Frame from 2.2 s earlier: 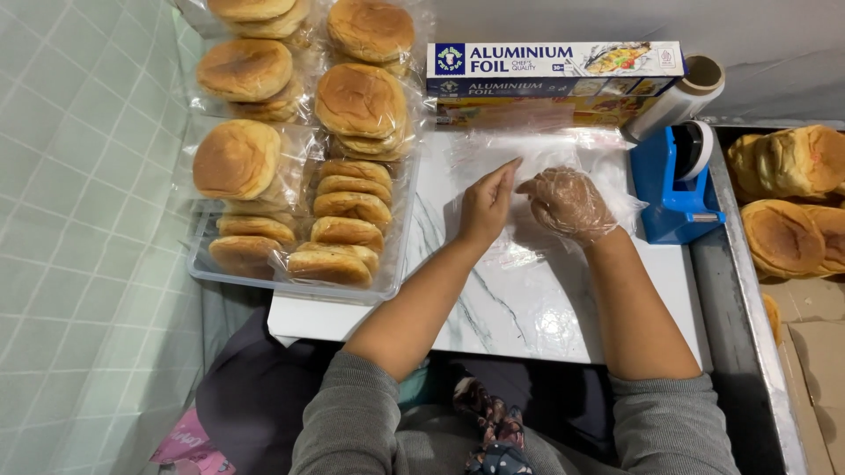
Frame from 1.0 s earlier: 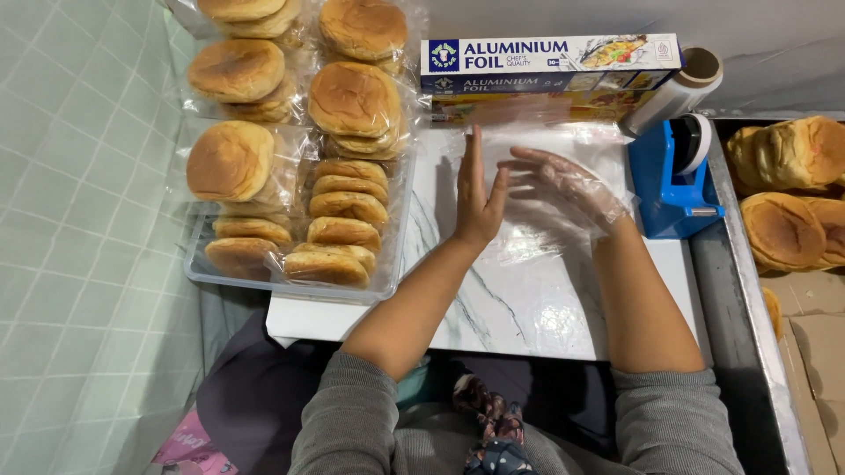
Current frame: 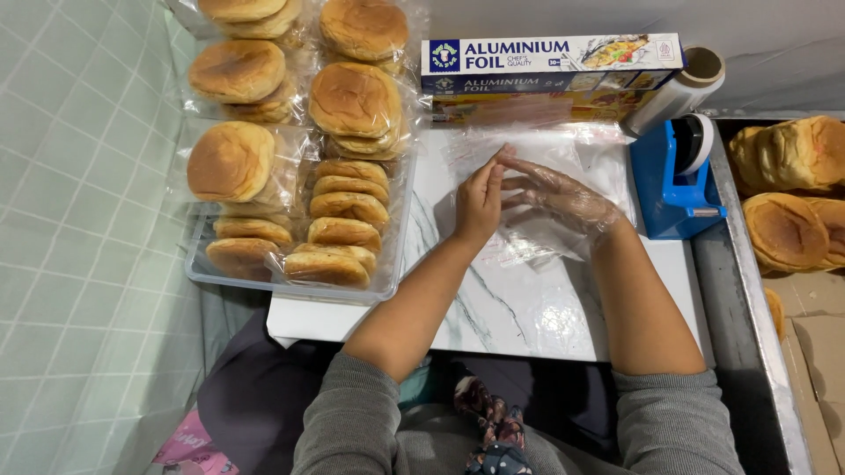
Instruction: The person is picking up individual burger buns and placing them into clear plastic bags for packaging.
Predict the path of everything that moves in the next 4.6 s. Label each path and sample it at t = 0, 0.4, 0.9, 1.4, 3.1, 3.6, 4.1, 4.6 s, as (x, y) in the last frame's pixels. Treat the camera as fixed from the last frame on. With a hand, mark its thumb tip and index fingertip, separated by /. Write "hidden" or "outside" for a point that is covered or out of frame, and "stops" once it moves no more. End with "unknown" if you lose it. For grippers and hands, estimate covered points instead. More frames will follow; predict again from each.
golden burger bun: hidden hidden hidden hidden hidden (563, 159) (554, 187) (536, 178)
clear plastic bag: (535, 185) (539, 181) (546, 173) (552, 173) (547, 171) (554, 175) (558, 188) (548, 180)
left hand: (496, 167)/(507, 146) (488, 163)/(501, 142) (474, 160)/(484, 144) (480, 162)/(492, 146) (474, 160)/(494, 146) (496, 166)/(494, 151) (537, 208)/(520, 153) (535, 207)/(518, 172)
right hand: (524, 197)/(500, 161) (559, 180)/(543, 137) (774, 60)/(776, 40) (842, 305)/(833, 293) unknown

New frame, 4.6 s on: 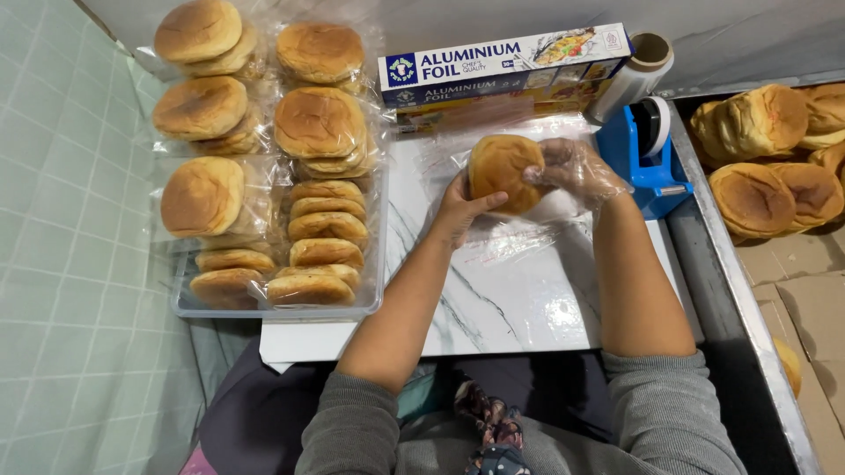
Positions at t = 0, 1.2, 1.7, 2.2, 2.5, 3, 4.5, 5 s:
golden burger bun: (506, 174) (464, 163) (514, 177) (512, 198) (509, 201) (496, 194) (495, 167) (483, 162)
clear plastic bag: (518, 174) (488, 152) (514, 164) (511, 183) (511, 187) (507, 187) (499, 168) (486, 163)
left hand: (508, 202)/(489, 170) (461, 165)/(456, 156) (447, 166)/(475, 145) (468, 163)/(473, 155) (487, 175)/(484, 162) (457, 159)/(466, 158) (460, 178)/(460, 190) (459, 176)/(458, 190)
right hand: (520, 182)/(517, 158) (543, 152)/(527, 123) (532, 157)/(534, 140) (518, 178)/(520, 154) (514, 180)/(516, 158) (535, 152)/(531, 146) (540, 166)/(541, 168) (495, 182)/(497, 166)

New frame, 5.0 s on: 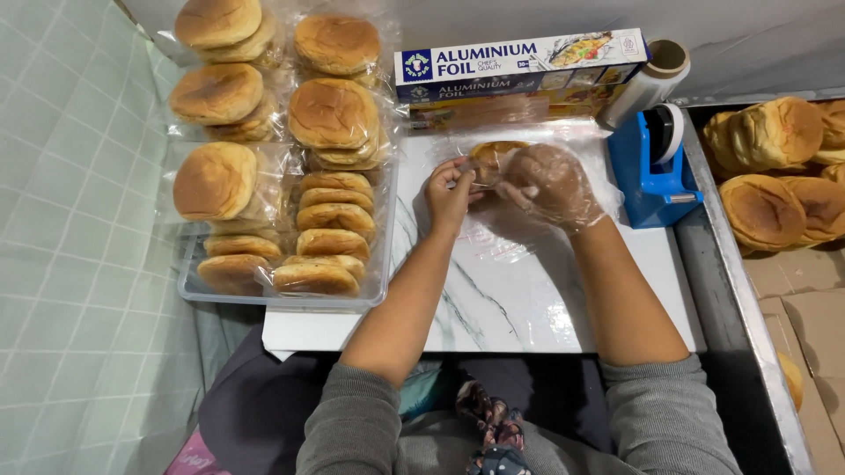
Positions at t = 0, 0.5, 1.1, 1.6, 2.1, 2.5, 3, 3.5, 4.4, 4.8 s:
golden burger bun: (496, 161) (498, 160) (499, 176) (480, 172) (428, 90) outside (314, 10) (337, 27) stops
clear plastic bag: (499, 162) (498, 160) (499, 169) (480, 169) (430, 93) outside (317, 9) (339, 25) stops
left hand: (471, 174)/(469, 188) (467, 160)/(470, 173) (495, 175)/(488, 165) (470, 158)/(478, 167) (406, 91)/(410, 86) outside/(229, 3) (322, 22)/(246, 1) outside outside (235, 6)/(228, 2)
right hand: (507, 181)/(510, 166) (521, 170)/(515, 150) (503, 181)/(509, 178) (559, 148)/(562, 154) (544, 147)/(552, 151) stops

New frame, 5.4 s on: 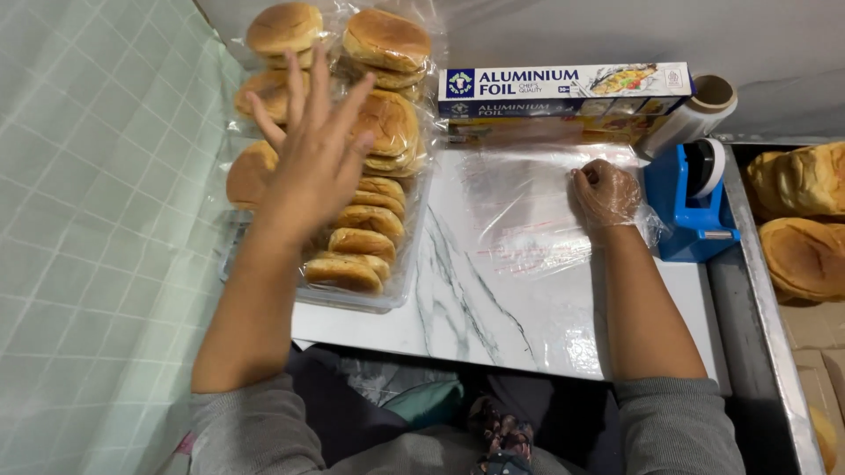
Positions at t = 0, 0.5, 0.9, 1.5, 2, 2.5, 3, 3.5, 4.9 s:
clear plastic bag: (526, 206) (526, 206) (526, 206) (530, 207) (535, 215) (544, 214) (551, 217) (559, 201) (627, 156)
left hand: (367, 136)/(374, 76) (544, 248)/(561, 222) (549, 229)/(547, 200) (553, 239)/(529, 175) (539, 215)/(526, 172) (529, 196)/(529, 197) (529, 209)/(530, 195) (521, 205)/(534, 187) (560, 167)/(567, 162)
right hand: (577, 171)/(583, 175) (569, 172)/(578, 174) (576, 174)/(575, 170) (547, 223)/(545, 196) (551, 193)/(555, 200) (553, 211)/(555, 199) (557, 209)/(556, 201) (556, 204)/(557, 195) (629, 142)/(632, 126)

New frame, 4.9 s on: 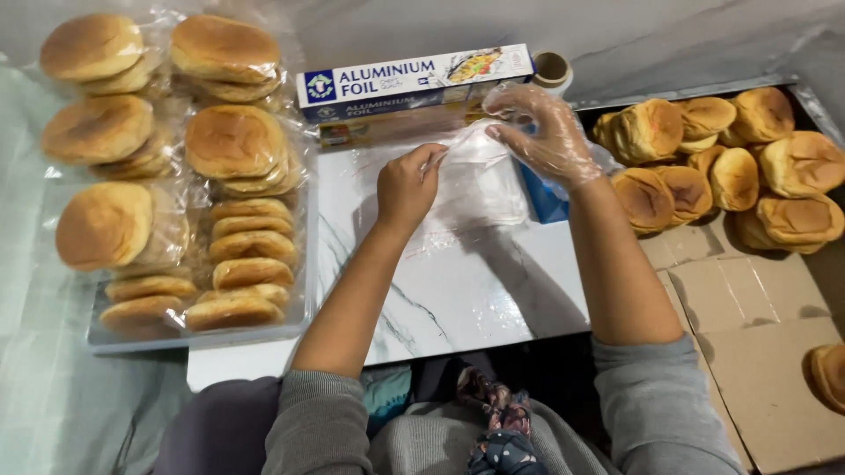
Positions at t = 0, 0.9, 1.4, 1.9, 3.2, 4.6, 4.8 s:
golden burger bun: (800, 218) (800, 218) (797, 209) (827, 222) (472, 181) (485, 161) (468, 168)
clear plastic bag: (469, 158) (459, 191) (464, 193) (467, 187) (462, 191) (490, 152) (477, 157)
left hand: (439, 159)/(444, 153) (435, 182)/(444, 178) (443, 184)/(451, 179) (445, 184)/(451, 178) (464, 194)/(475, 170) (483, 217)/(502, 191) (477, 219)/(498, 189)
right hand: (487, 131)/(488, 115) (811, 270)/(834, 255) (813, 237)/(814, 231) (840, 240)/outside (489, 177)/(489, 166) (495, 182)/(506, 151) (479, 187)/(485, 155)

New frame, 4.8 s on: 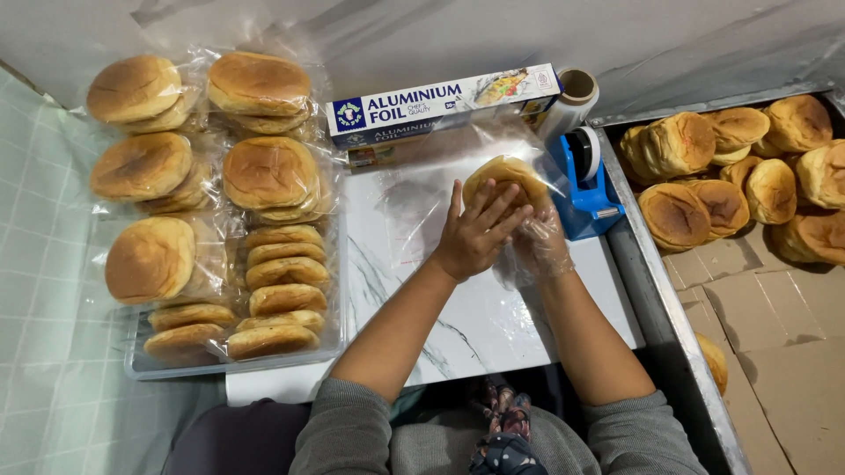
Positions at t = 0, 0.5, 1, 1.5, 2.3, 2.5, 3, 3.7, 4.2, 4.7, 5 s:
golden burger bun: (507, 191) (505, 187) (504, 177) (511, 172) (494, 194) (492, 193) (456, 162) (494, 191) (482, 202) (484, 204) (490, 202)
clear plastic bag: (510, 175) (510, 176) (506, 173) (514, 175) (501, 193) (501, 192) (483, 163) (502, 171) (484, 185) stops
left hand: (511, 237)/(533, 207) (525, 252)/(550, 226) (528, 257)/(555, 235) (536, 277)/(561, 249) (487, 204)/(482, 178) (487, 210)/(480, 179) (458, 184)/(449, 166) (408, 170)/(460, 168) (443, 167)/(457, 168) (443, 168)/(452, 174) (448, 170)/(451, 174)
right hand: (512, 206)/(518, 173) (511, 201)/(513, 176) (550, 222)/(553, 195) (524, 197)/(530, 167) (512, 203)/(524, 178) (505, 202)/(515, 177) (525, 198)/(529, 194) (511, 185)/(513, 166) (497, 188)/(498, 170) (518, 175)/(519, 170) (535, 164)/(532, 168)

